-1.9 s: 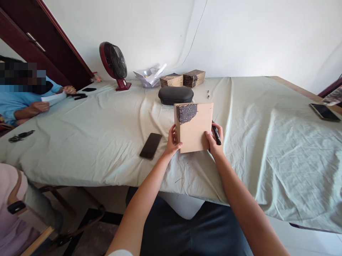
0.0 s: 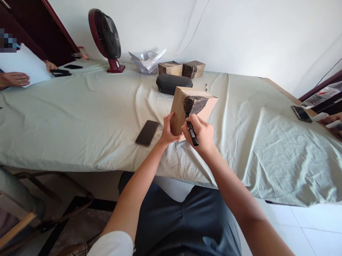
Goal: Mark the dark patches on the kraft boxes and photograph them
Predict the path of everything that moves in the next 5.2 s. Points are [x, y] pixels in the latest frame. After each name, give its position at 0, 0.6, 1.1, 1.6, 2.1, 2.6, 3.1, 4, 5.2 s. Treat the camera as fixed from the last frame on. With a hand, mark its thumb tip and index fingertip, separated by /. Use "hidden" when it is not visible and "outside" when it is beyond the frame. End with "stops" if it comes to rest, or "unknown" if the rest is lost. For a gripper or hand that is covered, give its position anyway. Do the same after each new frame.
kraft box with black scribbled corner: [192, 112] [190, 113] [184, 110] [187, 112] [188, 113] [189, 113] [187, 113] [181, 115] [190, 112]
black marker pen: [192, 132] [217, 130] [222, 146] [213, 150] [215, 150] [219, 149] [224, 149] stops
black smartphone: [147, 133] [147, 133] [147, 133] [147, 133] [147, 133] [147, 133] [147, 133] [148, 131] [159, 113]
left hand: [185, 137]/[173, 113] [184, 135]/[171, 112] [176, 128]/[166, 110] [175, 128]/[169, 111] [175, 128]/[171, 112] [175, 128]/[171, 112] [168, 122]/[172, 113] [154, 124]/[147, 122] [166, 117]/[143, 92]
right hand: [188, 124]/[187, 127] [211, 122]/[211, 124] [218, 149]/[222, 144] [213, 153]/[211, 148] [204, 138]/[205, 138] [207, 138]/[208, 136] [196, 131]/[194, 119] [190, 134]/[196, 121] [198, 128]/[202, 120]

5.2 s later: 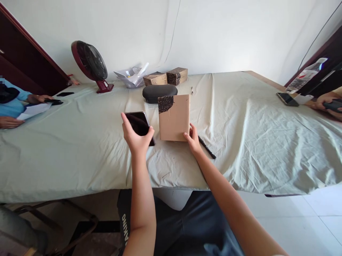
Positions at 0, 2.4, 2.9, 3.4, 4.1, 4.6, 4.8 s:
kraft box with black scribbled corner: [174, 118] [176, 122] [177, 125] [174, 125] [172, 120] stops
black smartphone: [139, 127] [142, 144] stops
left hand: [149, 128]/[120, 110] [148, 125]/[156, 118] [157, 139]/[164, 127] [158, 136]/[161, 124] [150, 127]/[149, 121] [148, 130]/[149, 120] [147, 132]/[148, 119]
right hand: [184, 133]/[188, 123] [194, 128]/[185, 122] [193, 128]/[191, 119] [188, 136]/[195, 118] [199, 128]/[202, 124] stops

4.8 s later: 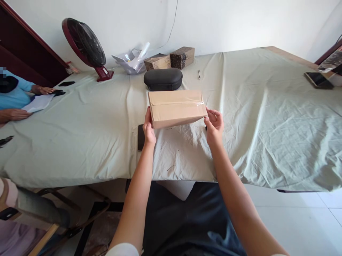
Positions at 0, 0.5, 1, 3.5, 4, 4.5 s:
kraft box with black scribbled corner: [177, 109] [180, 118] [183, 103] [171, 109] [174, 113] [185, 113]
left hand: [149, 123]/[150, 109] [160, 127]/[158, 111] [165, 132]/[153, 112] [177, 140]/[152, 108] unknown
right hand: [205, 118]/[210, 113] [206, 118]/[209, 109] [196, 125]/[203, 107] [191, 124]/[192, 112] [191, 124]/[189, 114] [199, 123]/[194, 111]

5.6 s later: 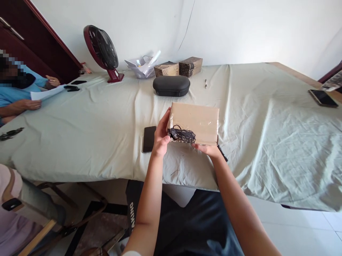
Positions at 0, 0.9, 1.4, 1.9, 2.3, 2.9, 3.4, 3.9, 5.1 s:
kraft box with black scribbled corner: [193, 124] [189, 125] [187, 126] [188, 124] [189, 128] [177, 124] [178, 125] [181, 129] [183, 127]
small black marker cap: [214, 138] [214, 138] [214, 138] [214, 138] [212, 137] [211, 136] [206, 132] [203, 136] [201, 143]
left hand: [168, 136]/[168, 111] [170, 133]/[167, 110] [168, 133]/[162, 111] [169, 127]/[163, 109] [181, 143]/[169, 118] [168, 135]/[165, 125] [169, 136]/[166, 125] [172, 139]/[167, 124] [172, 139]/[166, 121]
right hand: [191, 147]/[191, 133] [191, 147]/[191, 129] [190, 147]/[193, 123] [193, 142]/[195, 122] [201, 134]/[197, 122] [207, 139]/[215, 135] [208, 135]/[206, 130] [206, 143]/[210, 126] [215, 150]/[218, 143]

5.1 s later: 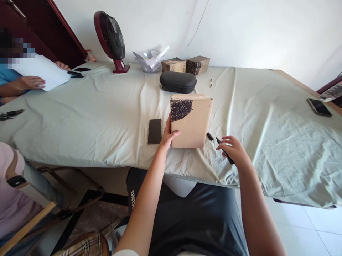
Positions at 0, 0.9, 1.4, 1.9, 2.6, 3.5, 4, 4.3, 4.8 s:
kraft box with black scribbled corner: [190, 122] [192, 122] [192, 122] [193, 114] [195, 119] [193, 116] [191, 116] [187, 114] [187, 118]
black marker pen: [226, 151] [218, 137] [190, 130] [251, 127] [237, 107] [197, 151] [189, 147] [227, 146] [226, 148]
left hand: [180, 131]/[173, 115] [182, 133]/[173, 114] [181, 133]/[172, 115] [188, 143]/[171, 117] [189, 145]/[174, 118] [190, 143]/[174, 116] [190, 141]/[175, 116] [188, 137]/[171, 114] [183, 136]/[166, 114]
right hand: [218, 146]/[221, 140] [207, 128]/[204, 127] [182, 121]/[179, 119] [220, 112]/[220, 122] [216, 106]/[216, 114] [190, 136]/[187, 136] [186, 133]/[183, 140] [213, 134]/[213, 134] [222, 148]/[226, 141]

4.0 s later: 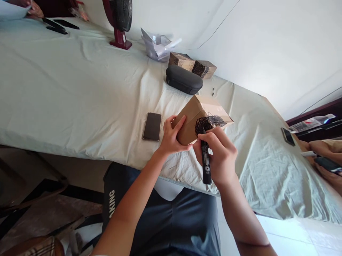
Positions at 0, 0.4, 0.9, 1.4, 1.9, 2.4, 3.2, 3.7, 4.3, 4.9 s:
kraft box with black scribbled corner: [201, 120] [197, 118] [194, 121] [187, 120] [185, 120] [191, 126] [195, 127] stops
black marker pen: [206, 158] [243, 164] [224, 160] [215, 155] [212, 152] [217, 156] stops
black smartphone: [152, 126] [152, 126] [152, 126] [152, 126] [152, 126] [152, 126] [147, 128] [165, 137] [164, 136] [167, 135]
left hand: [193, 145]/[185, 116] [191, 142]/[180, 113] [186, 139]/[172, 111] [180, 132]/[169, 110] [178, 133]/[167, 110] [176, 131]/[176, 116] [155, 130]/[135, 115] [173, 137]/[155, 116] stops
right hand: [203, 140]/[199, 148] [229, 147]/[228, 147] [219, 158]/[224, 151] [215, 159]/[214, 154] [210, 152]/[206, 149] unknown

